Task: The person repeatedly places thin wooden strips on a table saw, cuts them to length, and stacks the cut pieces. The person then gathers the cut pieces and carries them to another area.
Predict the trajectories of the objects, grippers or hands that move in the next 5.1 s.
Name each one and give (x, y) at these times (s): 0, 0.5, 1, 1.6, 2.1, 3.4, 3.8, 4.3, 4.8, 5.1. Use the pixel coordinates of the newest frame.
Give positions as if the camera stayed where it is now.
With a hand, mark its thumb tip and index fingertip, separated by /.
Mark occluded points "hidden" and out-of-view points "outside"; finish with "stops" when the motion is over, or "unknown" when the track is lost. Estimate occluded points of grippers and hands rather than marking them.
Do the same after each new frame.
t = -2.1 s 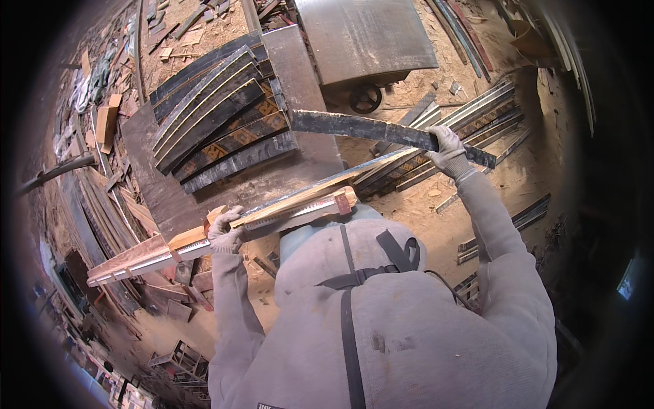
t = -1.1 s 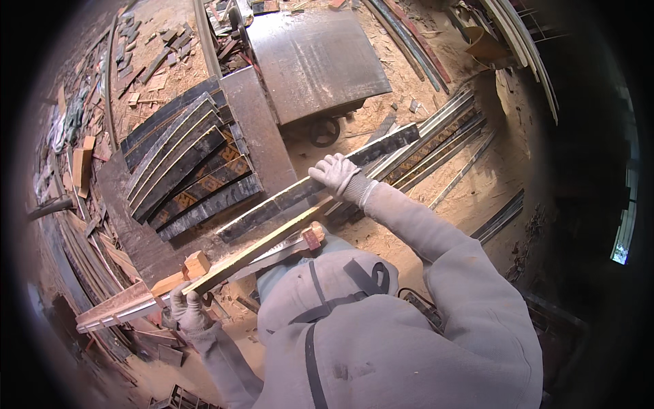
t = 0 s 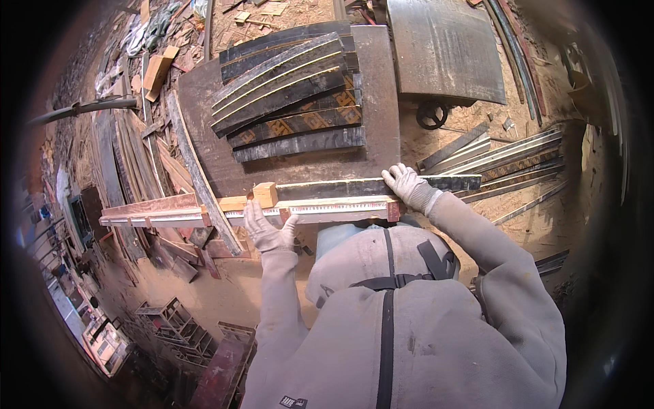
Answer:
long black wooden strip: (376, 187) (383, 171) (370, 106) (358, 15) (318, 50) (278, 49) stops
sliding saw table with ruler fence: (296, 138) (298, 119) (284, 61) outside (279, 15) (288, 61) (284, 24) outside (286, 12) (281, 47)
short black wooden strip: hidden hidden hidden hidden (466, 85) (395, 94) (384, 49) outside (371, 28) (414, 62)
small black wooden offcut: hidden hidden hidden hidden hidden hidden hidden (404, 1) (440, 86) (456, 83)
left hand: (293, 223)/(258, 209) (346, 204)/(340, 160) (321, 138)/(322, 90) (309, 33)/outside (324, 50)/(314, 28) (365, 124)/(367, 83) (357, 76)/(361, 41) (350, 16)/outside (359, 27)/(355, 23) (406, 61)/(406, 56)
right hand: (402, 191)/(385, 169) (446, 178)/(444, 152) (447, 111)/(440, 95) (426, 20)/(421, 9) (470, 118)/(485, 100) (432, 117)/(429, 90) (429, 63)/(421, 47) (418, 16)/(422, 5) (439, 92)/(441, 93) (456, 100)/(453, 97)

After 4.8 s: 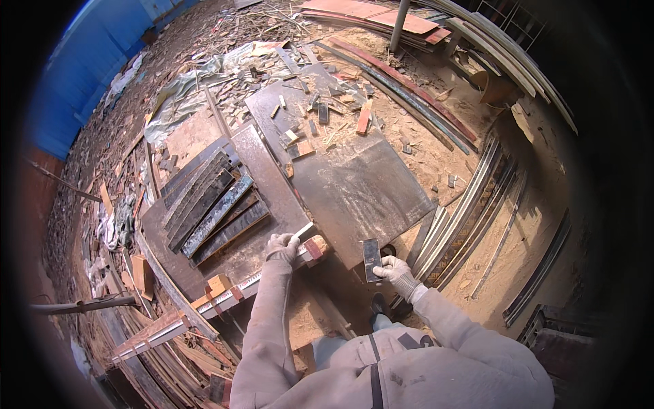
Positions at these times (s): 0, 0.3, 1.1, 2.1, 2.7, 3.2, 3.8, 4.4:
long black wooden strip: (217, 213) (217, 213) (217, 213) (217, 213) (217, 213) (286, 267) (296, 281) (306, 296)
long grey wooden strip: (171, 288) (171, 288) (201, 323) (211, 330) stops
stack of cut wooden strips: (212, 202) (212, 202) (212, 202) (212, 202) (260, 251) (265, 256) (283, 269) (295, 292)
sliding saw table with ruler fence: (233, 227) (246, 260) (246, 260) (256, 271) (276, 272) stops
short black wooden strip: (302, 232) (344, 261) hidden hidden hidden hidden hidden hidden
left hand: (293, 238)/(289, 233) (338, 268)/(337, 258) (253, 367)/(228, 382) (258, 362)/(242, 360) (247, 311)/(264, 298) (249, 307)/(272, 299) (265, 326)/(276, 309) unknown
right hand: (373, 266)/(375, 263) (384, 280)/(382, 277) (556, 304)/(552, 298) (314, 326)/(314, 310) (204, 221)/(218, 213) (214, 236)/(221, 226) (234, 239)/(242, 234) (270, 264)/(268, 263)

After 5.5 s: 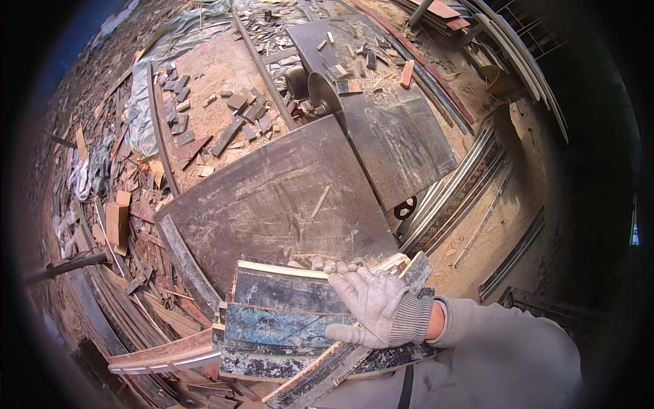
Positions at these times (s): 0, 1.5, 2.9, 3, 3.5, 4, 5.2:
stack of cut wooden strips: (312, 327) (584, 274) (598, 244) (598, 246) (598, 258) (594, 267) (578, 286)
right hand: (333, 326)/(340, 270) (579, 283)/(581, 281) (598, 248)/(598, 248) (598, 249)/(597, 250) (598, 261)/(597, 263) (596, 268)/(595, 270) (581, 288)/(578, 290)

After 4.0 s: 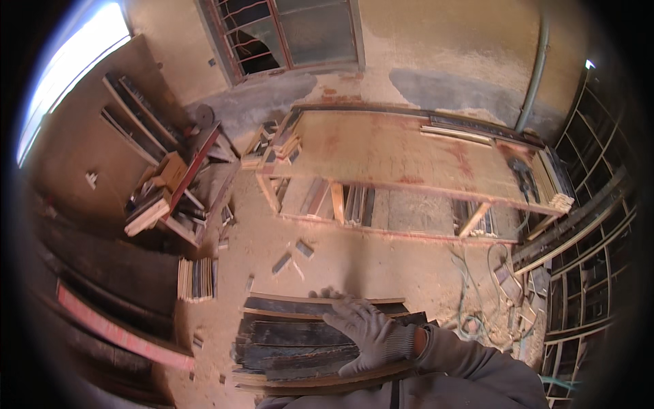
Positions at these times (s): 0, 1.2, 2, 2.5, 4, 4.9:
stack of cut wooden strips: (317, 343) (339, 149) (349, 149) hidden hidden hidden
right hand: (340, 373)/(332, 313) (344, 135)/(355, 138) (378, 174)/(382, 173) (320, 240)/(324, 237) outside unknown

